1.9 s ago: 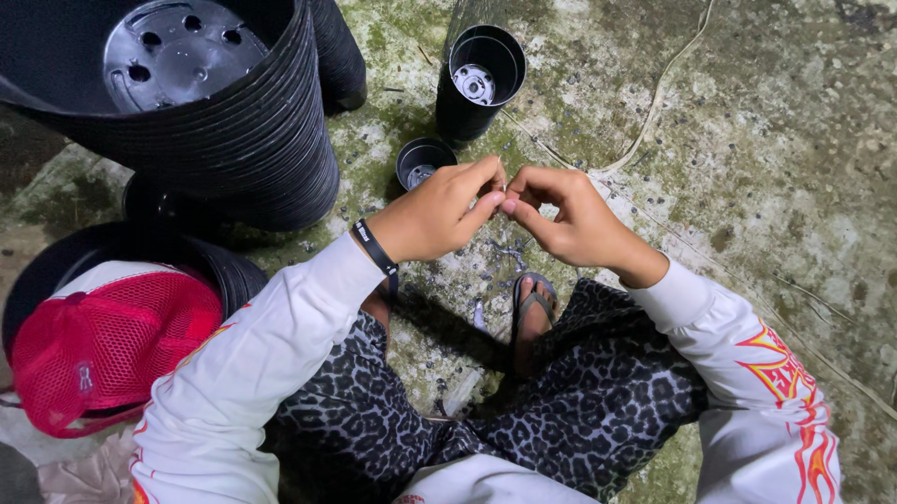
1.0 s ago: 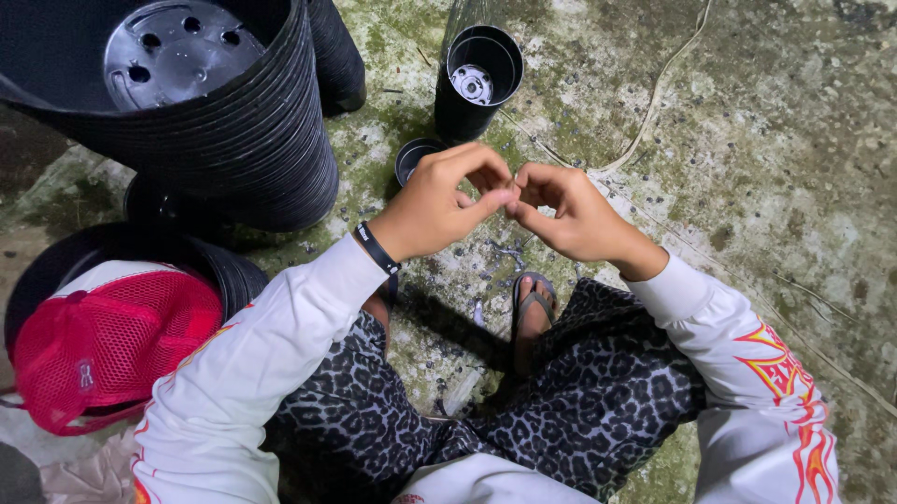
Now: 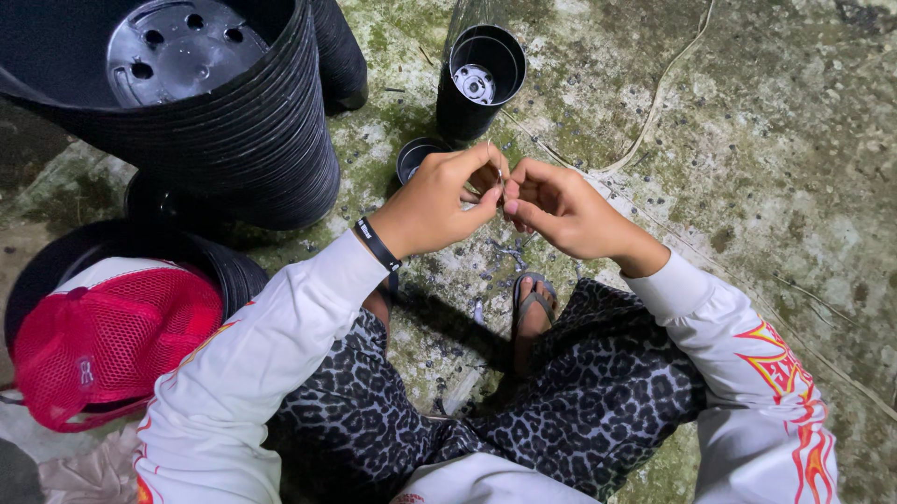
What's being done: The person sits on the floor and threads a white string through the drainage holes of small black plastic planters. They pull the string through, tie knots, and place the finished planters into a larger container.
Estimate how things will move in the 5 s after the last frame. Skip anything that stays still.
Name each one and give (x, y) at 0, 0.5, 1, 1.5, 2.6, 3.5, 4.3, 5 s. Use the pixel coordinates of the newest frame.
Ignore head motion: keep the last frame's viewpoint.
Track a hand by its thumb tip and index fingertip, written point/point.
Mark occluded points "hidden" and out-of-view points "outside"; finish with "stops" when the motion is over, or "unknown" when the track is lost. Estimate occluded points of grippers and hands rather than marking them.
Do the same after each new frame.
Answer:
left hand: (497, 195)/(502, 176) (507, 184)/(502, 184) (503, 189)/(503, 190) (501, 176)/(500, 173) (500, 178)/(504, 164) (495, 173)/(500, 161) (492, 159)/(491, 146) (500, 178)/(492, 165)
right hand: (508, 207)/(510, 201) (511, 201)/(510, 196) (514, 198)/(516, 195) (508, 198)/(512, 186) (506, 197)/(503, 203) (499, 193)/(494, 195) (488, 194)/(490, 199) (494, 184)/(492, 189)

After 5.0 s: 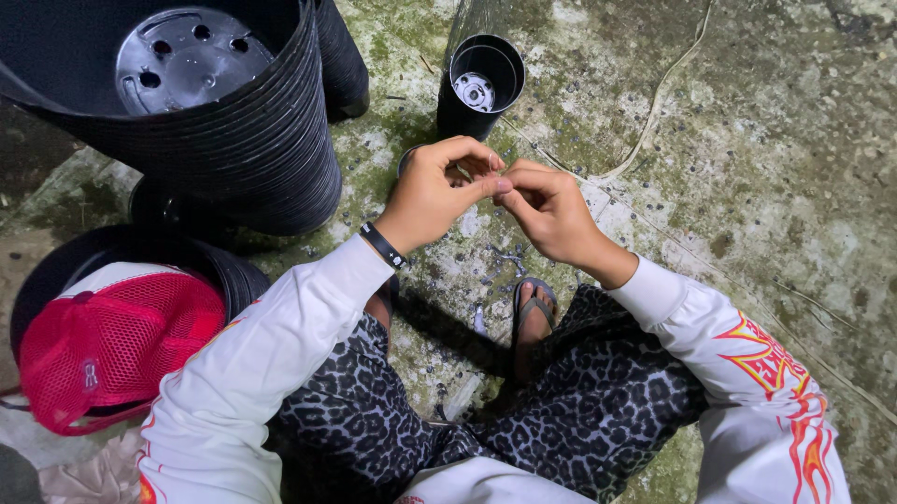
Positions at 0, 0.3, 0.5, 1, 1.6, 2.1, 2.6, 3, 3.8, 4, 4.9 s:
three-strand thin wire hanger: (500, 179) (500, 180) (498, 180) (499, 178) (500, 178) (496, 182) (494, 165) (440, 145) (453, 145) stops
left hand: (504, 186)/(495, 173) (497, 173)/(501, 163) (497, 168)/(499, 164) (495, 152)/(503, 146) (497, 154)/(506, 153) (497, 150)/(505, 149) (480, 140)/(486, 142) (425, 114)/(426, 96) (411, 104)/(414, 97) (409, 104)/(413, 95) (446, 117)/(444, 112)
right hand: (497, 192)/(496, 197) (497, 195)/(491, 192) (496, 195)/(491, 195) (495, 197)/(491, 199) (496, 198)/(493, 213) (496, 197)/(493, 213) (500, 192)/(488, 180) (546, 211)/(534, 206) (598, 168)/(590, 159) (608, 166)/(599, 155) (574, 249)/(564, 252)

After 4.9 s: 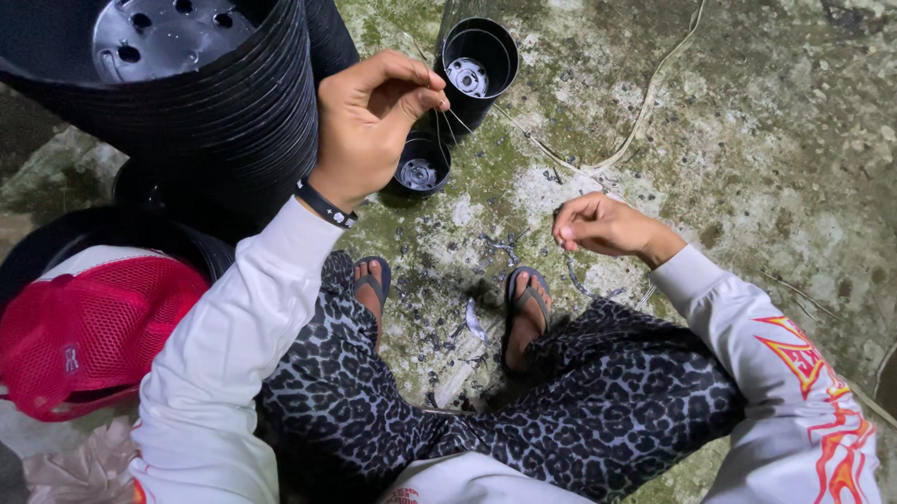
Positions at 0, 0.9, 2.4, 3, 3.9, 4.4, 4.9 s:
three-strand thin wire hanger: (444, 118) (506, 128) (553, 139) (688, 65) (705, 168) (620, 173) (603, 157)
small black plastic planter: (419, 164) hidden (428, 153) (437, 125) (452, 347) (455, 336) (452, 311)
left hand: (434, 91)/(432, 87) (491, 137)/(504, 122) (445, 175)/(445, 177) (442, 155)/(441, 156) (411, 397)/(446, 386) (410, 381)/(432, 370) (464, 378)/(478, 356)
right hand: (565, 234)/(556, 236) (530, 176)/(523, 154) (552, 130)/(558, 135) (717, 21)/(718, 32) outside/(896, 132) (834, 115)/(796, 102) (812, 75)/(768, 101)

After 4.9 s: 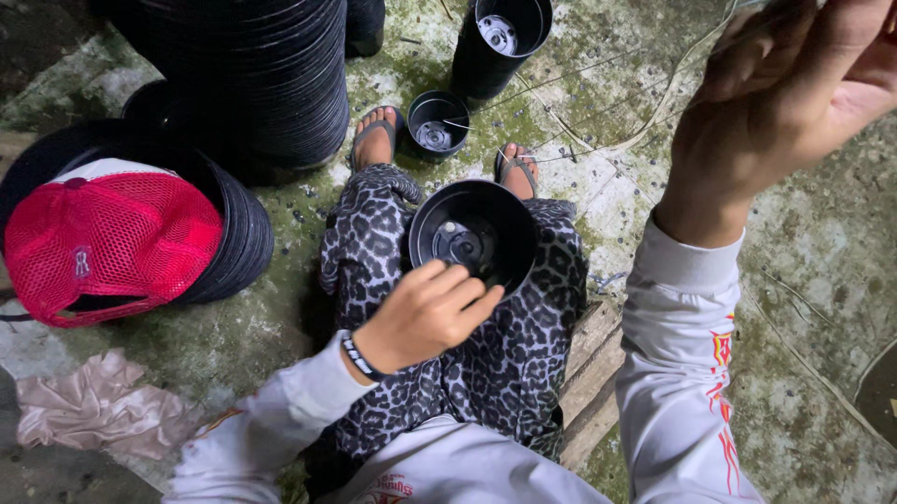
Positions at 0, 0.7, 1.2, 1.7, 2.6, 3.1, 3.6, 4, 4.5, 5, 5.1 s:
three-strand thin wire hanger: (645, 84) (639, 83) (626, 85) (621, 97) (588, 134) (494, 102) (496, 102) (469, 87) (482, 122) (491, 128) (491, 122)
small black plastic planter: (472, 239) (470, 248) (474, 255) stops
left hand: (478, 307)/(493, 287) (549, 278)/(530, 270) (440, 316)/(462, 299) (459, 300)/(454, 258) (421, 216)/(418, 214) (410, 204)/(410, 202) (391, 199)/(388, 196) (374, 206)/(371, 203) (407, 232)/(403, 226) stops
right hand: outside/(817, 23) outside outside/(800, 40) outside/(787, 22) (730, 24)/outside (495, 226)/(491, 213) (513, 204)/(520, 208) (536, 211)/(537, 204) (498, 260)/(492, 232) (506, 218)/(515, 222) (514, 215)/(523, 222)

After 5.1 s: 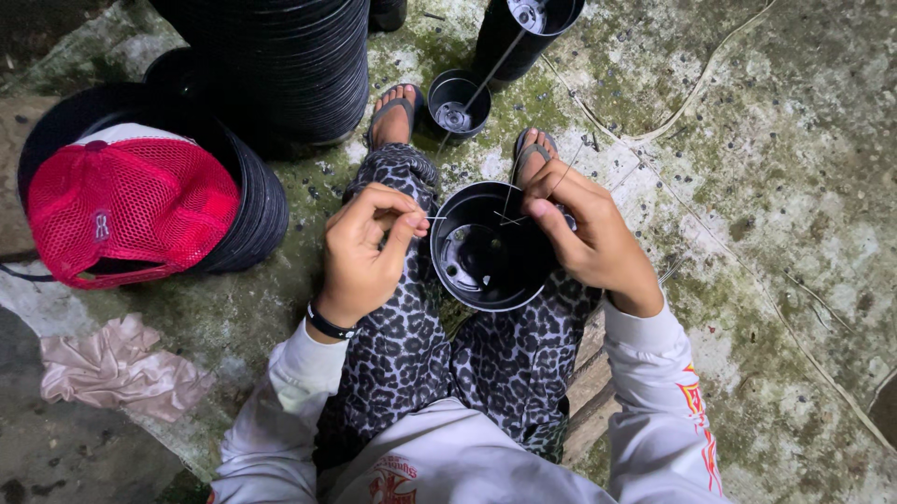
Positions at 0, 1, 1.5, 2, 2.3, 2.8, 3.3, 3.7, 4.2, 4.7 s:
three-strand thin wire hanger: (512, 105) (535, 114) (525, 117) (530, 113) (528, 121) (480, 95) (492, 87) (490, 93) (483, 96) (470, 93)
left hand: (415, 213)/(413, 211) (410, 221)/(407, 216) (412, 216)/(409, 212) (410, 214)/(407, 209) (411, 215)/(408, 211) (388, 207)/(383, 201) (387, 212)/(382, 207) (354, 210)/(348, 206) (347, 211)/(340, 208) (440, 225)/(445, 226)
right hand: (531, 205)/(539, 212) (522, 255)/(514, 214) (526, 212)/(514, 218) (505, 229)/(504, 211) (504, 255)/(493, 244) (519, 245)/(543, 234) (571, 209)/(562, 202) (577, 190)/(571, 175) (577, 192)/(570, 182) (558, 187)/(555, 180)

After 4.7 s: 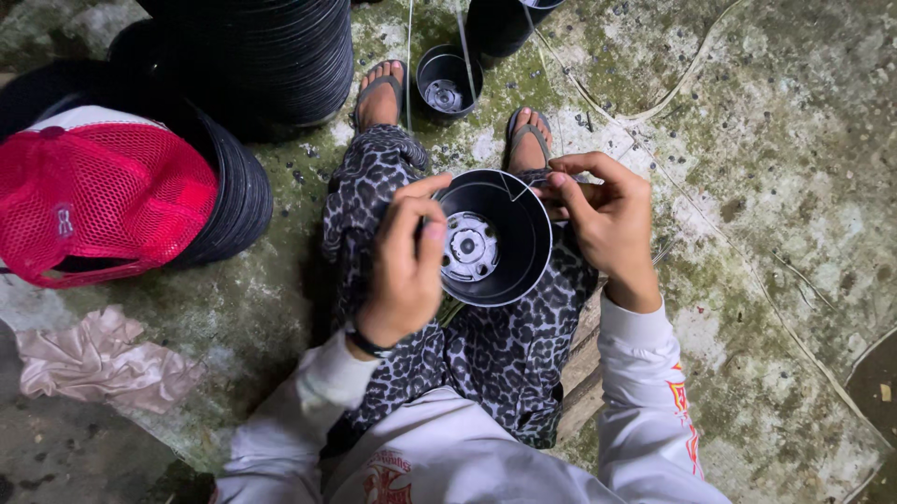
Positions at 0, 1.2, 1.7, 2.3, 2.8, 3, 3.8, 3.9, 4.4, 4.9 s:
three-strand thin wire hanger: (467, 77) (308, 104) (256, 170) (258, 162) (297, 127) (295, 122) (460, 99) (458, 95) (458, 85) (467, 83)
small black plastic planter: (486, 239) (473, 257) (475, 250) (475, 248) (466, 251) (464, 253) (473, 255) (477, 254) stops
left hand: (435, 220)/(440, 220) (378, 218)/(395, 237) (382, 224)/(398, 238) (378, 214)/(402, 232) (388, 186)/(405, 211) (388, 183)/(406, 207) (407, 188)/(422, 216) (409, 189)/(422, 218) (415, 187)/(427, 213) (419, 199)/(441, 220)
right hand: (558, 177)/(555, 169) (557, 241)/(552, 221) (544, 254)/(534, 238) (535, 243)/(525, 232) (514, 232)/(504, 222) (507, 236)/(499, 226) (542, 229)/(537, 207) (543, 225)/(544, 203) (532, 230)/(536, 225) (536, 232)/(549, 200)

